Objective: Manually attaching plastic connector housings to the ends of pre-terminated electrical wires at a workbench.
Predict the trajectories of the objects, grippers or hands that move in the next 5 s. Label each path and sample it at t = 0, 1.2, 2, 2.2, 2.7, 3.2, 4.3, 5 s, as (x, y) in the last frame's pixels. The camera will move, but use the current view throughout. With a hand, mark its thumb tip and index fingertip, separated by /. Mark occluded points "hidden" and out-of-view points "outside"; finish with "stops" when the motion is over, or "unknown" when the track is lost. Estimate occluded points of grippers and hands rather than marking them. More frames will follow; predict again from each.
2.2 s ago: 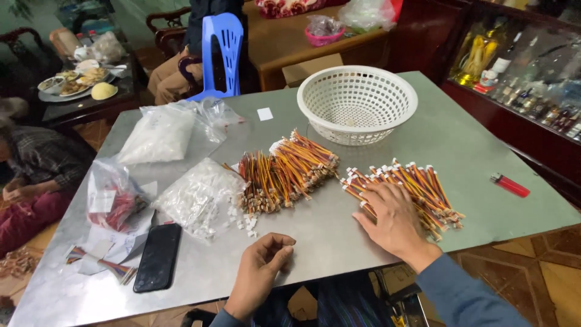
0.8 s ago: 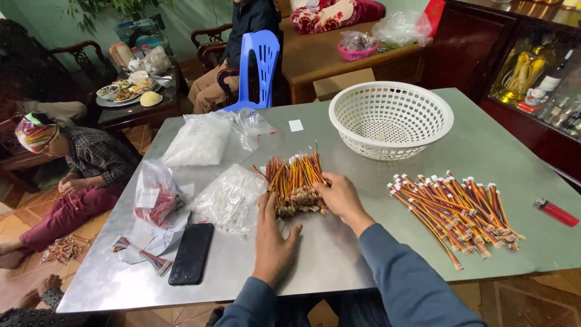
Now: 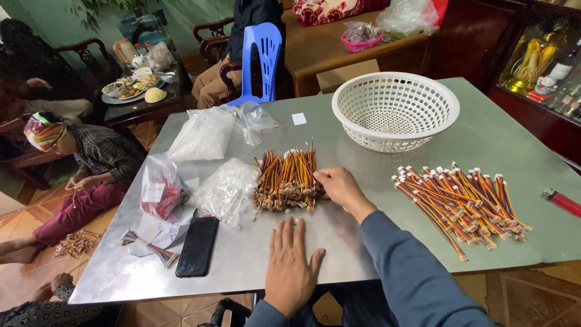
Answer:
orange, red and black wire lead: hidden (336, 187) (352, 215) (349, 222) (349, 243) (350, 276) (355, 280) (377, 268)
left hand: (323, 247)/(299, 220) (239, 208)/(241, 197) (292, 222)/(289, 217) (346, 258)/(345, 261) (348, 283)/(343, 291) (348, 317)/(345, 325) (340, 256)/(335, 268) (326, 227)/(324, 229)
right hand: (317, 172)/(315, 183) (337, 207)/(338, 202) (350, 240)/(352, 245) (343, 250)/(347, 255) (343, 264)/(344, 267) (348, 258)/(350, 260) (342, 267)/(340, 270) (360, 253)/(362, 262)

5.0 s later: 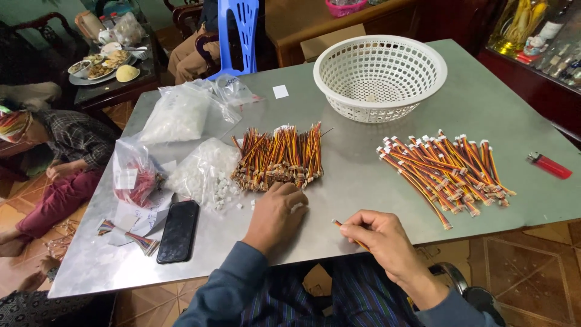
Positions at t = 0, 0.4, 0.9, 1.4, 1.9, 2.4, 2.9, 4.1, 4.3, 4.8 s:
orange, red and black wire lead: (360, 243) (359, 247) (331, 236) (329, 238) (332, 243) (331, 240) (332, 239) (401, 203) (423, 195) (423, 195)
small white connector housing: hidden hidden (318, 229) (320, 233) (323, 239) (324, 239) (325, 237) (362, 182) hidden hidden
left hand: (307, 205)/(305, 207) (320, 221)/(323, 219) (314, 227)/(318, 223) (316, 231)/(322, 229) (322, 240)/(326, 233) (323, 238)/(327, 236) (323, 236)/(326, 235) (329, 195)/(318, 188) (335, 178)/(312, 171) (301, 178)/(300, 182)
right hand: (342, 228)/(344, 237) (338, 231)/(336, 237) (332, 234)/(332, 243) (331, 237)/(331, 245) (334, 242)/(337, 252) (335, 241)/(336, 251) (332, 238)/(332, 248) (371, 190)/(369, 196) (387, 182)/(389, 170) (369, 192)/(367, 189)

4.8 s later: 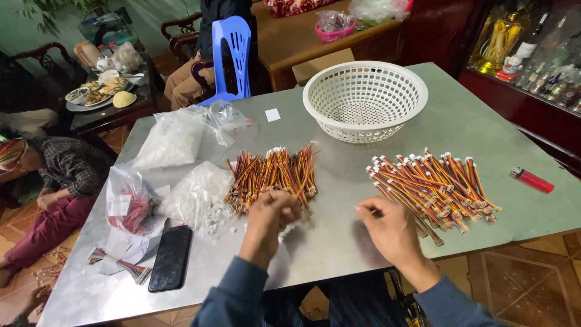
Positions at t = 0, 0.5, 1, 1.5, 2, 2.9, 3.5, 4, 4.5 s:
orange, red and black wire lead: (296, 189) (305, 190) (310, 229) (318, 240) (322, 266) (337, 311) (340, 294) (366, 267) (356, 273)
left hand: (292, 200)/(291, 205) (299, 204)/(294, 197) (308, 247)/(292, 237) (315, 272)/(301, 255) (319, 303)/(306, 287) (318, 268)/(310, 272) (309, 253)/(309, 265) (254, 246)/(250, 241) (284, 257)/(284, 245)
right hand: (359, 212)/(358, 209) (314, 215)/(311, 216) (302, 249)/(302, 256) (315, 248)/(315, 251) (323, 243)/(323, 246) (315, 279)/(327, 289) (311, 263)/(310, 269) (338, 247)/(339, 251) (327, 252)/(332, 263)

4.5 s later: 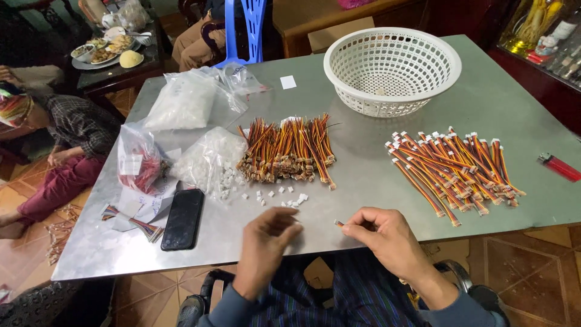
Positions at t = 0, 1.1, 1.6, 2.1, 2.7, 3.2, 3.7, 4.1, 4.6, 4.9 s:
left hand: (298, 228)/(298, 216) (325, 224)/(331, 222) (328, 227)/(332, 224) (327, 226)/(332, 222) (328, 228)/(333, 228) (329, 232)/(334, 228) (329, 231)/(334, 230) (330, 229)/(333, 227) (327, 225)/(332, 231) (330, 228)/(336, 237)
right hand: (343, 226)/(347, 237) (342, 232)/(343, 243) (342, 233)/(343, 244) (342, 233)/(343, 244) (342, 235)/(343, 245) (343, 235)/(350, 248) (343, 231)/(343, 241) (338, 232)/(339, 242) (334, 233)/(335, 244) (335, 235)/(333, 244)

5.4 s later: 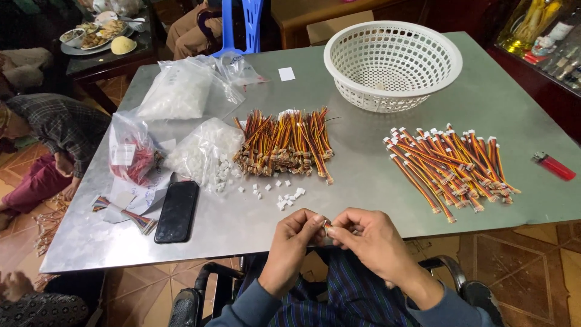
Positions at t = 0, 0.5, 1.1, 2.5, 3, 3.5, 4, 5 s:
orange, red and black wire lead: (360, 249) (400, 211) (399, 206) (401, 211) stops
orange, red and black wire lead: hidden hidden (311, 156) (331, 266) (351, 285) (356, 246) (363, 242) (367, 247)
small white connector housing: (326, 223) (369, 183) (372, 189) stops
left hand: (321, 217)/(324, 230) (334, 182)/(320, 184) (304, 178)/(304, 185) (321, 231)/(318, 228) (330, 237)/(325, 244) (272, 207)/(274, 196) (238, 190)/(238, 191) (322, 216)/(329, 217)
right hand: (328, 230)/(330, 238) (372, 190)/(372, 195) (382, 180)/(383, 182) (317, 236)/(321, 243) (323, 250)/(344, 258) (330, 226)/(333, 232) (336, 224)/(342, 232) (338, 228)/(336, 234)

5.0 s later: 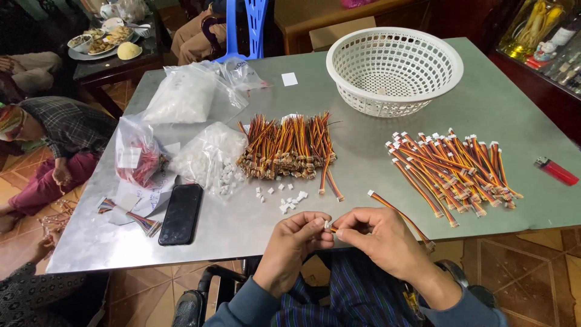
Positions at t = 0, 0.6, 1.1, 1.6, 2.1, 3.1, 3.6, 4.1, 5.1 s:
orange, red and black wire lead: (368, 252) (370, 257) (371, 260) (369, 255) (370, 253) (350, 252) (351, 249) (355, 249) (410, 192)
left hand: (323, 220)/(330, 221) (328, 228)/(333, 225) (330, 233)/(334, 229) (328, 227)/(331, 225) (330, 225)/(333, 225) (318, 221)/(323, 233) (320, 218)/(322, 233) (323, 216)/(325, 230) (314, 186)/(317, 196)
right hand: (339, 232)/(337, 238) (344, 234)/(347, 246) (341, 236)/(347, 246) (340, 231)/(339, 239) (337, 228)/(339, 239) (329, 228)/(330, 238) (329, 232)/(333, 243) (330, 229)/(335, 240) (345, 198)/(344, 195)

